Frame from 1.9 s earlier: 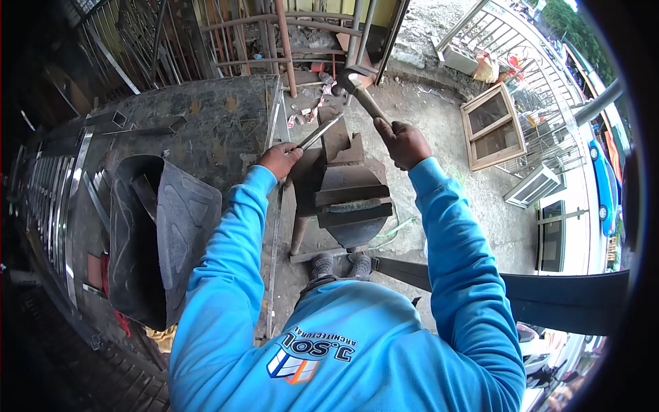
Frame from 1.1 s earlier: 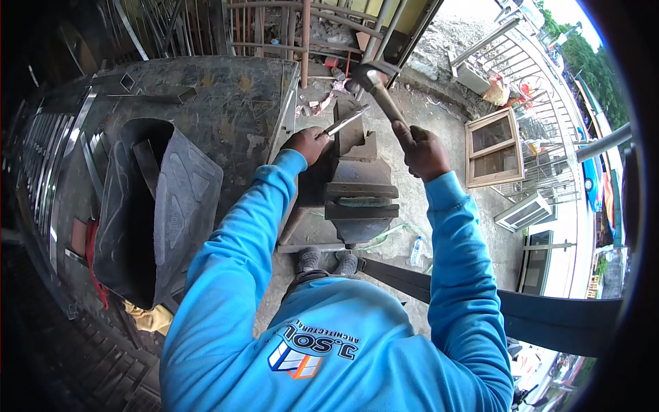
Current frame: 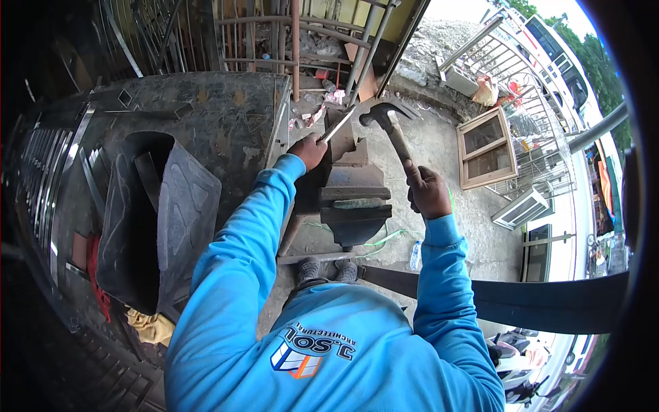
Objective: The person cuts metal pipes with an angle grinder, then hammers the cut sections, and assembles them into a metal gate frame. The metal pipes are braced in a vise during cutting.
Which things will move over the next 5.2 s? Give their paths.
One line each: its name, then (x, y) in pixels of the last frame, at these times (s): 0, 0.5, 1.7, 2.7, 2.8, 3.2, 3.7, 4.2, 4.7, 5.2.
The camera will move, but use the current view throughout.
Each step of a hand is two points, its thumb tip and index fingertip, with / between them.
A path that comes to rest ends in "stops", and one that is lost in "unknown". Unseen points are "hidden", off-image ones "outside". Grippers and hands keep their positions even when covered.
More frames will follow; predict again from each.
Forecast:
claw hammer with wooden handle: (397, 142) (369, 144) (403, 137) (385, 93) (375, 105) (368, 127) (370, 115) (364, 116) (351, 123) (344, 119)
short shiny steel pipe: (337, 126) (311, 146) (323, 139) (328, 138) (329, 138) (329, 139) (331, 141) (317, 145) (280, 210) (270, 290)
left hand: (324, 142)/(319, 142) (293, 185)/(291, 170) (307, 153)/(302, 163) (312, 151)/(305, 155) (312, 151)/(304, 156) (314, 153)/(305, 159) (316, 156)/(305, 156) (303, 163)/(295, 162) (263, 248)/(256, 231) (278, 338)/(283, 306)
right hand: (407, 161)/(413, 190) (381, 157)/(396, 154) (412, 159)/(409, 172) (397, 116)/(403, 137) (386, 129)/(394, 146) (378, 144)/(387, 162) (384, 130)/(392, 154) (378, 136)/(390, 144) (368, 137)/(372, 134) (367, 144)/(360, 133)

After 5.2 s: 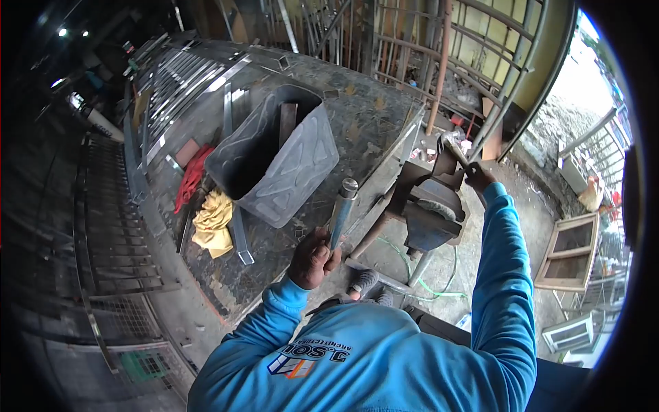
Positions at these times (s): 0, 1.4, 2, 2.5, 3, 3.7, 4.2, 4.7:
claw hammer with wooden handle: (456, 154) (429, 187) stops
short shiny steel pipe: (341, 214) (201, 322) (202, 335) (233, 355) (236, 361) (236, 354) (231, 350) (226, 326)
dark round metal file: hidden (234, 334) (232, 343) hidden hidden hidden hidden (262, 336)
left hand: (323, 249)/(340, 238) (190, 334)/(188, 317) (192, 345)/(183, 328) (218, 361)/(207, 345) (219, 366)/(214, 349) (216, 360)/(211, 343) (215, 359)/(208, 340) (206, 326)/(206, 312)
right hand: (466, 182)/(465, 170) (233, 334)/(223, 323) (230, 347)/(224, 334) (249, 343)/(233, 334) (252, 345)/(240, 336) (254, 342)/(242, 332) (251, 340)/(242, 331) (258, 338)/(254, 328)

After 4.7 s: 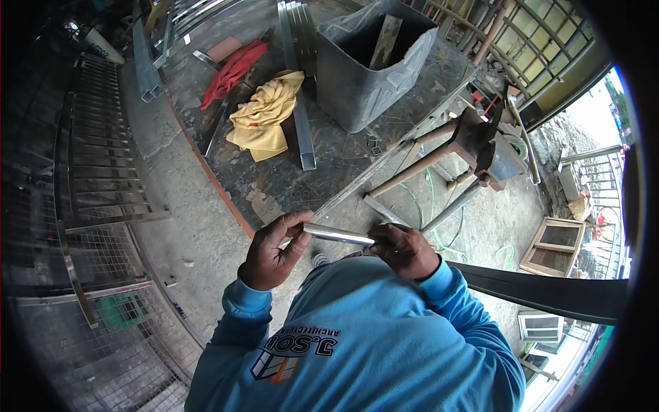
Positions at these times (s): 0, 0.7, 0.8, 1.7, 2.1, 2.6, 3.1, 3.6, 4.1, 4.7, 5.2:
short shiny steel pipe: (336, 234) (342, 227) (342, 227) (343, 227) (342, 228) (324, 239) (300, 268) (234, 302) (146, 319) (87, 233) (76, 162)
dark round metal file: (385, 245) (411, 225) (411, 225) (401, 229) (397, 231) (363, 241) (335, 246) (258, 287) (155, 305) (95, 222) (82, 157)
left hand: (307, 236)/(306, 213) (310, 237)/(312, 219) (309, 236)/(311, 220) (305, 226)/(307, 220) (315, 234)/(315, 219) (297, 241)/(301, 233) (273, 283)/(276, 276) (221, 315)/(219, 306) (139, 328)/(140, 325) (80, 237)/(84, 239) (70, 166)/(73, 166)
right hand: (375, 249)/(373, 236) (385, 231)/(383, 223) (385, 231)/(383, 224) (389, 231)/(374, 206) (390, 234)/(379, 207) (357, 250)/(352, 225) (331, 266)/(320, 245) (252, 305)/(253, 286) (153, 318)/(157, 306) (91, 229)/(98, 226) (77, 163)/(84, 162)

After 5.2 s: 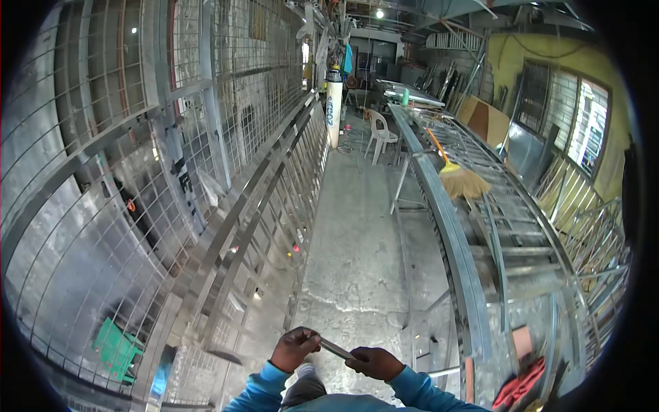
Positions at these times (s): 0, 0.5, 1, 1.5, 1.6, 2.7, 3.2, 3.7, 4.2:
short shiny steel pipe: (335, 348) (345, 219) (375, 149) (366, 125) (365, 122) (343, 110) (339, 111) (338, 107) (352, 95)
dark round metal file: (359, 360) (364, 254) (374, 173) (366, 139) (365, 135) (347, 121) (344, 120) (342, 120) hidden
long round steel pipe: hidden hidden (347, 22) (333, 21) (327, 24) (312, 17) (319, 32) (318, 30) hidden
left hand: (318, 340)/(319, 341) (327, 181)/(322, 184) (323, 19)/(316, 16) (323, 6)/(324, 5) (320, 11)/(324, 10) (313, 23)/(313, 19) (321, 35)/(321, 30) (321, 33)/(321, 29) (327, 36)/(327, 29)
right hand: (347, 365)/(350, 363) (354, 233)/(353, 243) (374, 157)/(371, 161) (365, 131)/(363, 133) (365, 129)/(362, 132) (346, 116)/(344, 120) (342, 118)/(340, 122) (342, 112)/(340, 116) (350, 96)/(354, 91)

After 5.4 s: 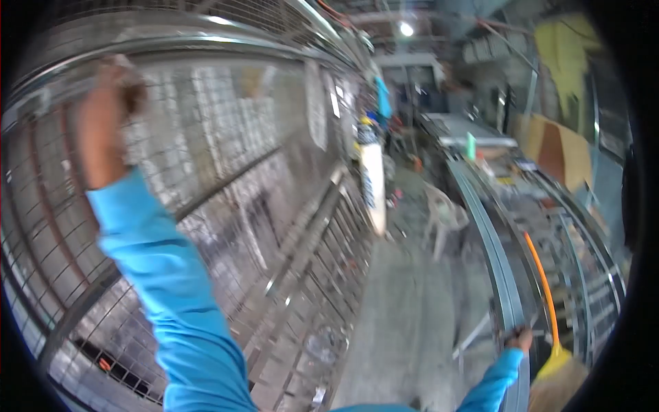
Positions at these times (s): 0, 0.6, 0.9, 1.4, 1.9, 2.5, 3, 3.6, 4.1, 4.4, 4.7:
dark round metal file: (514, 334) (502, 318) (495, 320) (467, 327) (453, 328) (440, 312) (420, 225) (413, 253) (417, 254) (415, 271) (415, 251)
long round steel pipe: (221, 43) outside outside (300, 38) (337, 119) (329, 102) (366, 124) (383, 155) (391, 168) (388, 167) (391, 172)
left hand: (116, 61)/(130, 73) outside outside (235, 11)/(268, 11) (299, 112)/(332, 68) (291, 104)/(323, 65) (388, 145)/(388, 141) (410, 194)/(412, 187) (418, 211)/(422, 205) (416, 213)/(419, 206) (417, 219)/(421, 212)
right hand: (524, 324)/(522, 322) (511, 306)/(505, 312) (504, 310)/(498, 314) (466, 329)/(461, 336) (453, 331)/(447, 337) (441, 306)/(441, 299) (423, 268)/(430, 234) (414, 289)/(419, 254) (414, 293)/(419, 258) (409, 269)/(417, 259) (411, 279)/(416, 250)

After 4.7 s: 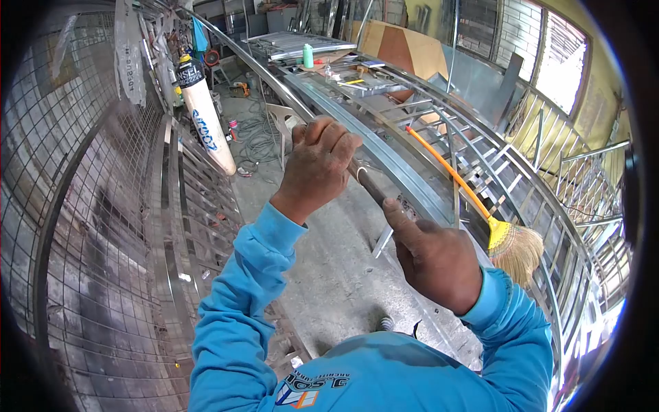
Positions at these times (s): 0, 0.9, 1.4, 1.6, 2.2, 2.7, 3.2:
dark round metal file: (386, 203) (404, 236) (396, 232) (399, 239) (385, 239) (411, 253) (427, 299)
long round steel pipe: (283, 93) (275, 88) (266, 83) (262, 80) (273, 87) (274, 77) (253, 69)
left hand: (347, 152)/(358, 141) (347, 147)/(354, 136) (346, 132)/(330, 134) (339, 122)/(324, 132) (334, 125)/(320, 138) (338, 121)/(327, 132) (327, 122)/(314, 134)
right hand: (399, 243)/(391, 203) (423, 271)/(406, 263) (409, 271)/(414, 257) (417, 272)/(414, 286) (403, 273)/(403, 289) (428, 297)/(436, 301) (459, 336)/(463, 336)

